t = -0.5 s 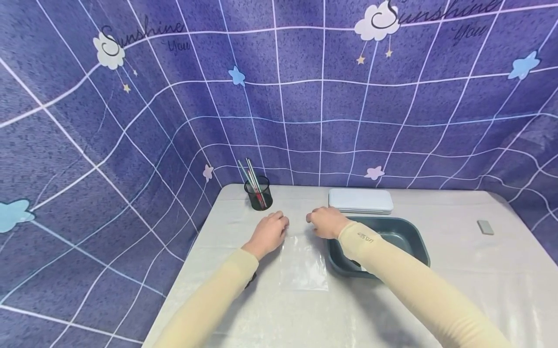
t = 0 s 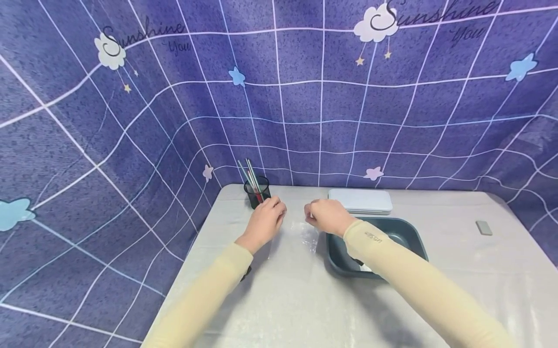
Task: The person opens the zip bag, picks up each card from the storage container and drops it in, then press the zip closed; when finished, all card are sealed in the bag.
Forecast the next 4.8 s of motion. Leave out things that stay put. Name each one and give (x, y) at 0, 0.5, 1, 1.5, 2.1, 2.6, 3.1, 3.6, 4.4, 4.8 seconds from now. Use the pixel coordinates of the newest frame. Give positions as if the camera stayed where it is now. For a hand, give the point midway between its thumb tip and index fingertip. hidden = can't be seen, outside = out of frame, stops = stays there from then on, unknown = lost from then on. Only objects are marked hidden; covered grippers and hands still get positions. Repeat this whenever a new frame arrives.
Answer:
clear plastic zip bag: (301, 233) (298, 212) (302, 219) (300, 216) (302, 206) (304, 210) (305, 211) (302, 208) stops
left hand: (278, 213) (277, 191) (293, 204) (291, 206) (292, 205) (297, 213) (290, 215) (276, 215) (286, 200) (282, 199)
right hand: (303, 218) (306, 208) (305, 210) (300, 213) (292, 202) (298, 211) (305, 213) (315, 207) (305, 210) (306, 208)

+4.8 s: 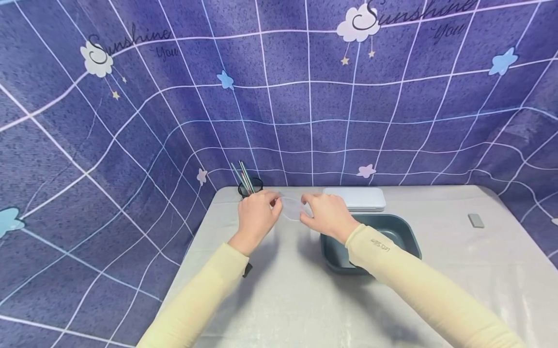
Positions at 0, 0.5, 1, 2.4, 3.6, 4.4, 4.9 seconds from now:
clear plastic zip bag: (292, 207) (294, 210) (292, 215) (309, 233) stops
white paper card: hidden (358, 254) (358, 254) (358, 254) (358, 254) (366, 251) (368, 245)
left hand: (273, 199) (267, 208) (265, 215) (289, 229) stops
right hand: (298, 208) (307, 210) (304, 212) (315, 228) (353, 235) (359, 242) (364, 229)

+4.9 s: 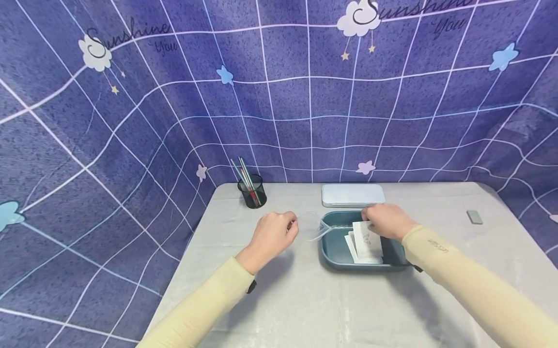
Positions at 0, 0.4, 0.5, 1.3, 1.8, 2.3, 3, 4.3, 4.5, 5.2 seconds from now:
white paper card: (367, 240) (368, 233) (368, 230) (336, 208) (318, 218) (312, 221) (308, 224) (310, 228) stops
right hand: (363, 226) (369, 224) (370, 224) (347, 204) (325, 217) (313, 220) (307, 223) (337, 212) (346, 220) (355, 238)

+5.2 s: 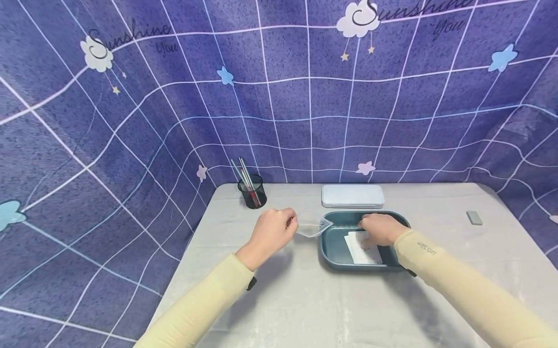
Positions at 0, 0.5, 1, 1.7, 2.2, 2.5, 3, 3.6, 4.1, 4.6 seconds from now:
white paper card: (365, 248) (366, 248) (367, 245) (364, 239) (361, 227) (355, 216) (322, 216) (298, 223) (300, 226) (297, 228)
right hand: (355, 239) (358, 243) (359, 235) (366, 227) (365, 218) (363, 210) (346, 209) (327, 217) (323, 222) (312, 224)

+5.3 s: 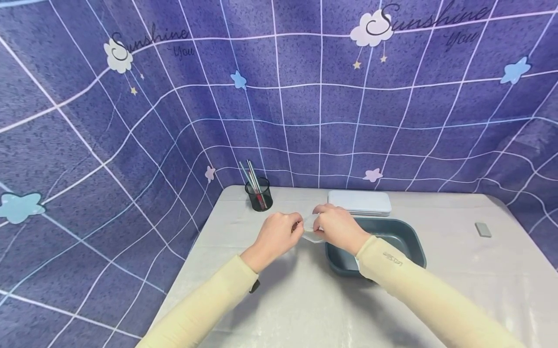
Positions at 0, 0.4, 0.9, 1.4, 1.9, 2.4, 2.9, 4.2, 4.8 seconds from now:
white paper card: (371, 258) (371, 258) (371, 258) (371, 258) (371, 258) (371, 258) (370, 254) (368, 244) (356, 217)
right hand: (311, 232) (311, 232) (312, 232) (324, 218) (351, 221) (363, 240) (364, 247) (367, 236) (363, 213)

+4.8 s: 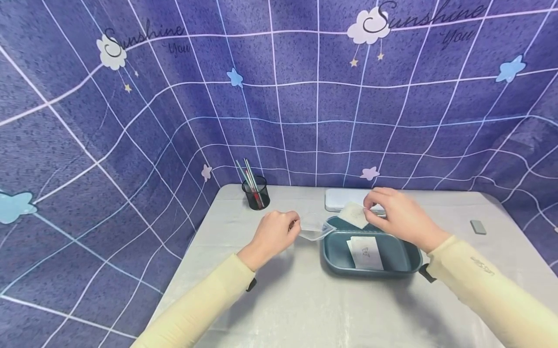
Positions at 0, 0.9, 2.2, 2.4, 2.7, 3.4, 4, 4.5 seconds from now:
white paper card: (354, 216) (322, 220) (309, 228) (308, 227) (309, 227) (310, 230) hidden hidden
right hand: (360, 211) (332, 224) (309, 229) (309, 229) (311, 230) (316, 217) (345, 218) (359, 241)

